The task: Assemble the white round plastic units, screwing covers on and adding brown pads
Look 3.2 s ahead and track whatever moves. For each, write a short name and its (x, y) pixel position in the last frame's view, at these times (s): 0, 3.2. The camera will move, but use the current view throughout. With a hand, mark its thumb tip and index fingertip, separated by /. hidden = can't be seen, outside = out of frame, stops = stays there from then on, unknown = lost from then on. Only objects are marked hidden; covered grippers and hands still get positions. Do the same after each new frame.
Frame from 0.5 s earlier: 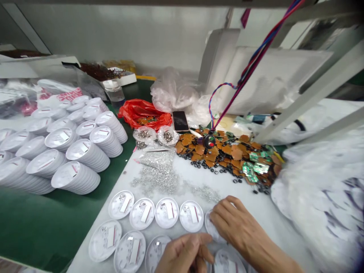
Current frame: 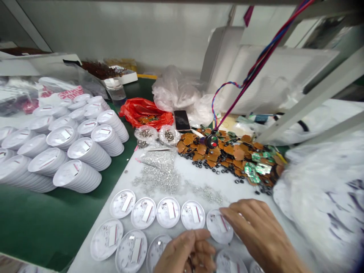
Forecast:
right hand: (235, 225)/(220, 218) (258, 253)/(242, 245)

